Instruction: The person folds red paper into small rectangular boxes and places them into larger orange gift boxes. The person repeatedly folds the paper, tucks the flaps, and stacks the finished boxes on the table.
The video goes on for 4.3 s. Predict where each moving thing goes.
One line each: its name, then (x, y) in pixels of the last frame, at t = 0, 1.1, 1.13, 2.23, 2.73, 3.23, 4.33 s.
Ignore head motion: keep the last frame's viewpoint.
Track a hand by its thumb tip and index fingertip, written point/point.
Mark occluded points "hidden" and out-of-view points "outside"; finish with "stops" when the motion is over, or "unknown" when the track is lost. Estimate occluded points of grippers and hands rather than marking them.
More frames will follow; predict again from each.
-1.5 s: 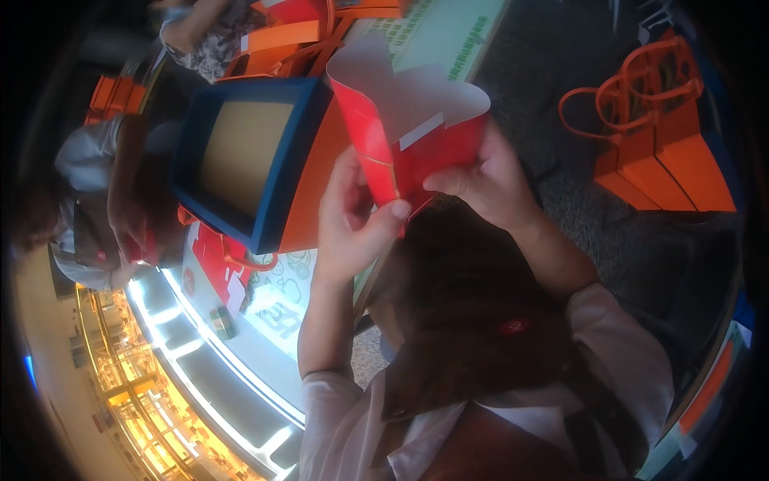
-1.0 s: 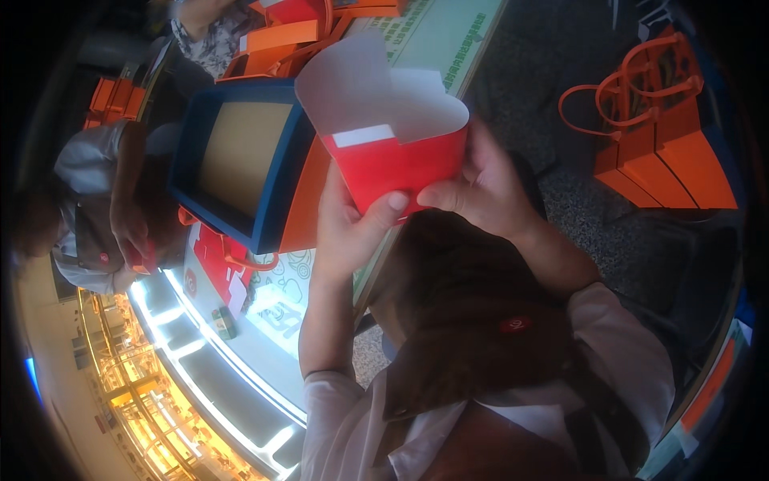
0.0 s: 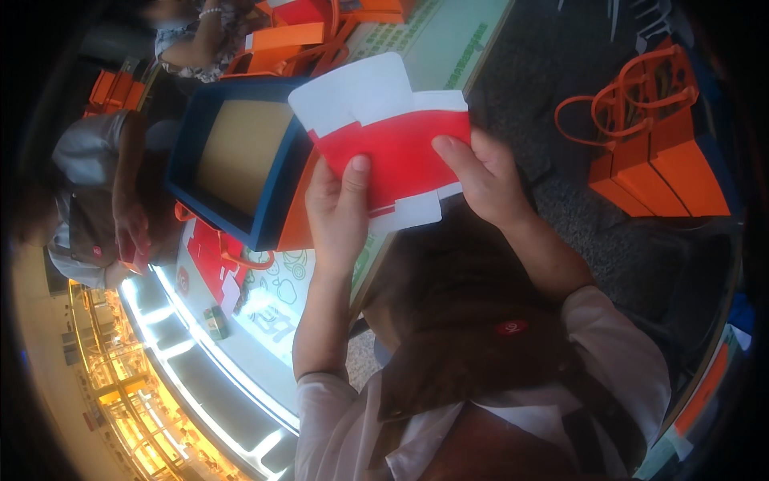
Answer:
small red paper box with white interior: (390, 147) (390, 159) (390, 160) (404, 163) (402, 165) (401, 180) (407, 205)
left hand: (365, 159)/(353, 136) (385, 178)/(325, 130) (382, 177)/(322, 131) (354, 166)/(347, 136) (393, 179)/(369, 141) (366, 169)/(373, 163) (390, 181)/(381, 158)
right hand: (444, 145)/(424, 135) (437, 157)/(431, 93) (436, 156)/(429, 93) (441, 139)/(427, 102) (439, 134)/(424, 111) (433, 138)/(429, 143) (432, 144)/(413, 145)

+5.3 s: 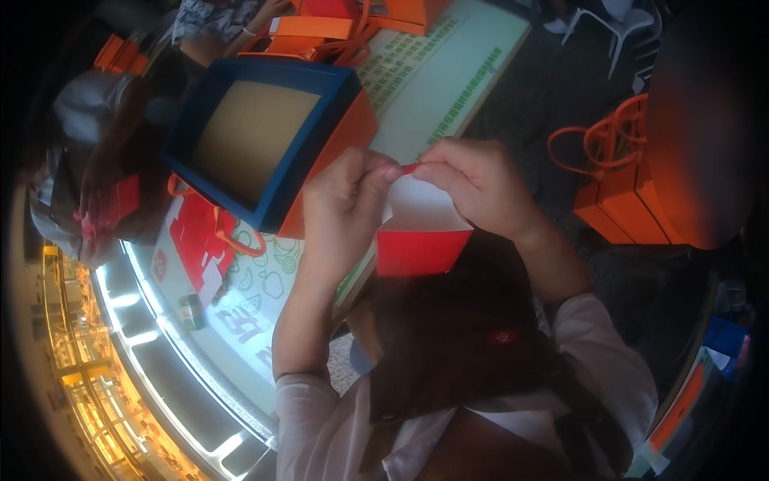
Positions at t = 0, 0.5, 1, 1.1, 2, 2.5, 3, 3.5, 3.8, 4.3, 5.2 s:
small red paper box with white interior: (421, 228) (436, 178) (420, 188) (419, 188) (422, 189) (411, 188) (422, 204) (422, 206) (425, 207) (424, 208) (436, 199)
left hand: (396, 164)/(389, 169) (424, 180)/(402, 151) (393, 174)/(378, 143) (393, 175)/(374, 136) (416, 188)/(388, 145) (371, 184)/(358, 151) (380, 188)/(369, 152) (392, 196)/(376, 156) (394, 206)/(379, 164) (401, 208)/(382, 162) (421, 206)/(387, 147)
right hand: (423, 170)/(423, 173) (456, 129)/(451, 113) (454, 138)/(443, 128) (454, 138)/(442, 129) (468, 144)/(445, 128) (441, 171)/(424, 134) (453, 203)/(441, 149) (443, 213)/(442, 154) (446, 215)/(448, 154) (471, 187)/(440, 166) (510, 170)/(459, 147)

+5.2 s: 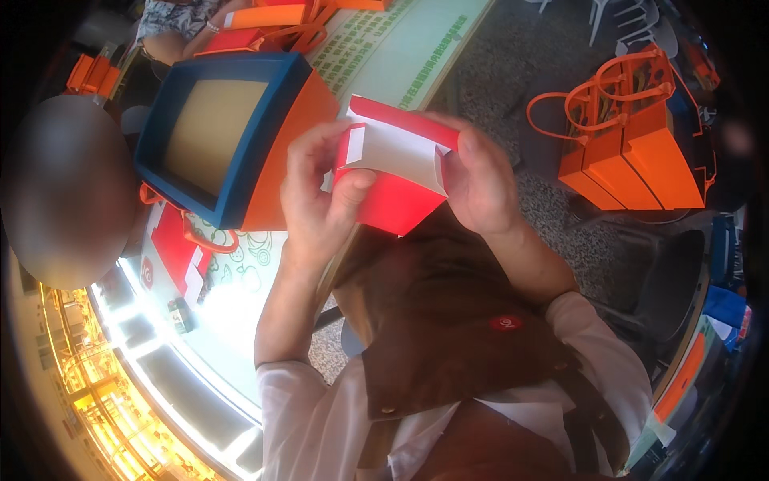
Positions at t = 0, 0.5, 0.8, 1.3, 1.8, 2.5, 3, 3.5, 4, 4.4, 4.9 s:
small red paper box with white interior: (394, 172) (367, 179) (361, 183) (366, 195) (368, 206) (384, 226) (401, 213) (392, 205) stops
left hand: (377, 181)/(339, 127) (335, 182)/(307, 138) (320, 186)/(307, 144) (338, 191)/(330, 154) (322, 189)/(322, 151) (343, 200)/(316, 155) (401, 211)/(358, 135) (392, 205)/(350, 130) (391, 204)/(347, 128) (391, 201)/(359, 132) (382, 193)/(365, 133)
right hand: (468, 132)/(413, 116) (412, 165)/(384, 145) (395, 172)/(367, 141) (397, 174)/(375, 146) (407, 180)/(368, 150) (420, 214)/(398, 188) (448, 205)/(421, 180) (441, 191)/(415, 171) (438, 188)/(413, 169) (435, 187)/(412, 168) (429, 190)/(408, 168)

